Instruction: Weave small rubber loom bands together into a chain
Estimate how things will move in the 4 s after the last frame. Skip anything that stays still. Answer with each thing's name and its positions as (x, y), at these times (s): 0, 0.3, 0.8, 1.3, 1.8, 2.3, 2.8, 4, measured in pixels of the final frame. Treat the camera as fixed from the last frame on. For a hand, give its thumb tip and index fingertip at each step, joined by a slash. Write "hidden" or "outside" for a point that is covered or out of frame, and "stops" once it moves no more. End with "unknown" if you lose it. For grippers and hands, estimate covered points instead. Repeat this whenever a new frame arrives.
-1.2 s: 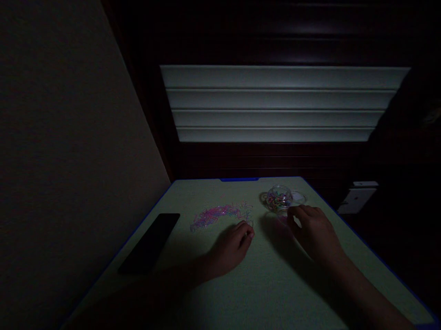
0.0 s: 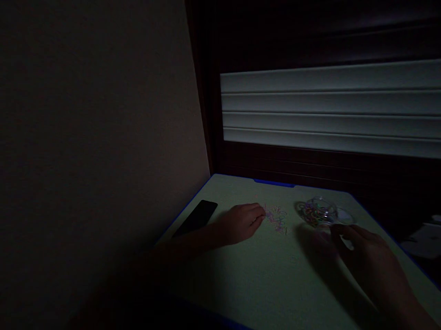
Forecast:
left hand: (263, 218)/(265, 221) (213, 210)/(216, 210) (203, 224)/(203, 217) (213, 219)/(215, 213) (261, 233)/(262, 229) (281, 230)/(281, 229) (282, 230)/(281, 231) (284, 229)/(285, 231)
right hand: (335, 238)/(331, 231) (336, 240)/(331, 235) (333, 240)/(330, 236) (332, 240)/(329, 234) (332, 238)/(331, 238) (332, 236)/(329, 236) (333, 236)/(333, 242) (326, 237)/(320, 232)

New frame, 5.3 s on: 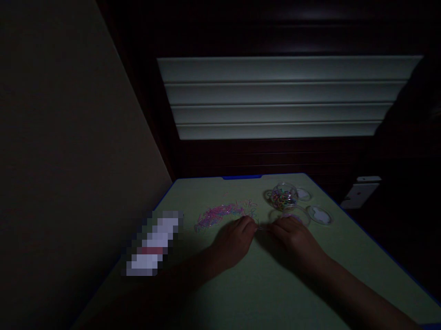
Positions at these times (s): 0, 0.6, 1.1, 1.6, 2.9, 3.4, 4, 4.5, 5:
left hand: (253, 231)/(256, 231) (255, 233)/(257, 234) (257, 234)/(257, 234) (254, 233)/(257, 233) (254, 233)/(257, 234) (254, 232)/(257, 235) (243, 217)/(245, 220) (238, 216)/(239, 216) (238, 217)/(238, 217)
right hand: (273, 235)/(269, 235) (273, 234)/(271, 238) (275, 234)/(273, 237) (284, 227)/(279, 226) unknown

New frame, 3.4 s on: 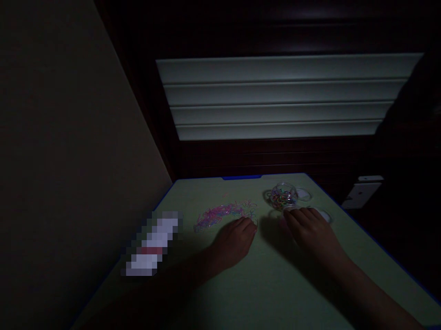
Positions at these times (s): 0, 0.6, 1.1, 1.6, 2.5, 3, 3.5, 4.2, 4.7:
left hand: (253, 233)/(256, 235) (242, 218)/(244, 220) (237, 216)/(238, 217) (237, 217)/(238, 218) (236, 213)/(238, 214) (236, 214)/(237, 215) (237, 214)/(239, 214) (241, 215)/(243, 216) (257, 230)/(260, 232)
right hand: (291, 222)/(285, 214) (289, 227)/(278, 222) (282, 233)/(273, 231) (282, 234)/(273, 232) (282, 234)/(273, 233) (280, 234)/(272, 233) (281, 235)/(274, 235) (281, 233)/(273, 232) (281, 234)/(270, 226)

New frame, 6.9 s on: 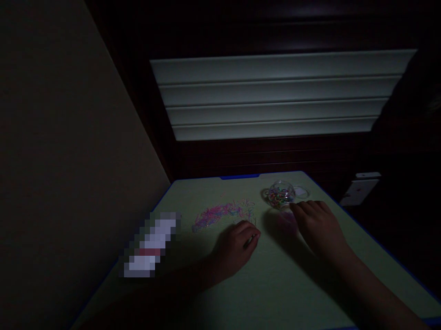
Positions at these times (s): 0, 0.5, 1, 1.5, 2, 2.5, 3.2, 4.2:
left hand: (257, 237)/(261, 239) (257, 237)/(261, 239) (257, 237)/(261, 239) (254, 232)/(257, 235) (233, 218)/(236, 222) (226, 219)/(229, 221) (223, 222)/(230, 217) (251, 230)/(255, 231)

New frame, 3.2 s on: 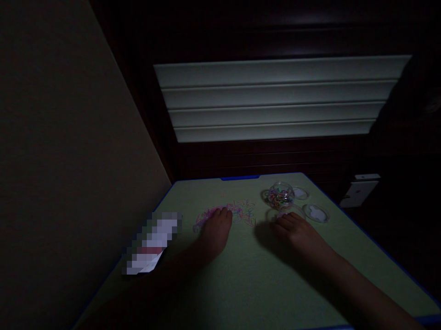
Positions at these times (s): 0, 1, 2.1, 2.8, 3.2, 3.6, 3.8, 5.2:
left hand: (223, 223)/(230, 217) (250, 230)/(254, 231) (252, 236)/(254, 236) (250, 235)/(254, 235) (250, 234)/(253, 234) (247, 228)/(250, 229) (244, 225)/(247, 227) (227, 226)/(233, 226)
right hand: (278, 232)/(272, 230) (275, 230)/(270, 229) (274, 233)/(272, 236) (303, 215)/(296, 215) (302, 218)/(297, 217) (293, 219)/(290, 217) (285, 221)/(282, 220) (283, 223)/(279, 223)

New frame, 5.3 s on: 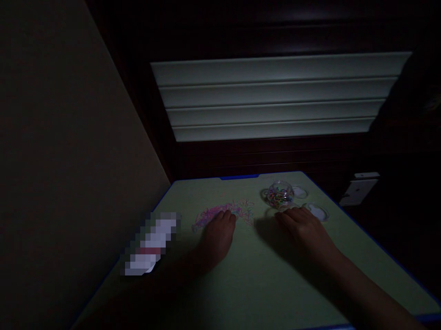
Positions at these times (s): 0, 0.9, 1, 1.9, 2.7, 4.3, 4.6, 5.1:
left hand: (226, 227)/(233, 225) (245, 228)/(248, 227) (246, 230)/(249, 230) (250, 234)/(251, 235) (249, 235)/(251, 234) (248, 234)/(250, 236) (248, 234)/(251, 234) (237, 221)/(241, 221)
right hand: (283, 223)/(279, 222) (278, 225)/(271, 221) (275, 228)/(270, 226) (272, 236)/(270, 238) (276, 232)/(276, 237) (299, 217)/(292, 214) (279, 229)/(276, 230) (276, 237)/(274, 241)

